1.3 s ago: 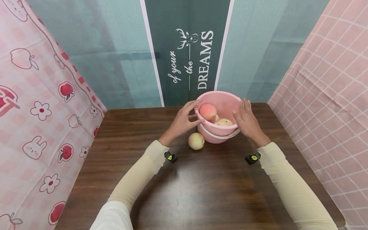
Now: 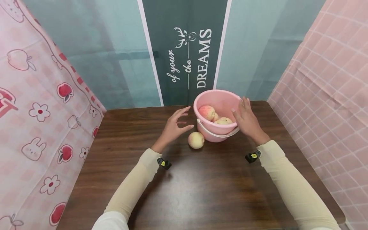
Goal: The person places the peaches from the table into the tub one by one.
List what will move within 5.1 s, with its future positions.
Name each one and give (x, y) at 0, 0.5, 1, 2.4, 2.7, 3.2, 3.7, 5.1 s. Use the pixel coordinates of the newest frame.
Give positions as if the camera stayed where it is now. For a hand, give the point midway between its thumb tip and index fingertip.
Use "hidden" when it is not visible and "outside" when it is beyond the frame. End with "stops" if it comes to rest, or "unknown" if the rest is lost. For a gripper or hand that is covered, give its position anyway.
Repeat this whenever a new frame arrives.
pale yellow peach: (196, 141) (196, 141) (196, 141) (197, 140) (197, 140) (197, 140) (194, 141) (185, 127)
left hand: (196, 117) (195, 124) (197, 130) (200, 139) (202, 140) (202, 140) (198, 141) (189, 127)

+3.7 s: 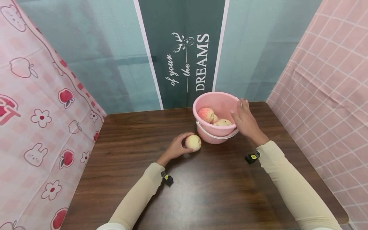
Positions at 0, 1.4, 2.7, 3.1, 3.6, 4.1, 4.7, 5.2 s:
pale yellow peach: (193, 143) (185, 130) (186, 120) (189, 118) (194, 115) (202, 114) (205, 113) (207, 112)
left hand: (198, 143) (188, 129) (188, 120) (191, 117) (197, 114) (205, 113) (208, 112) (211, 111)

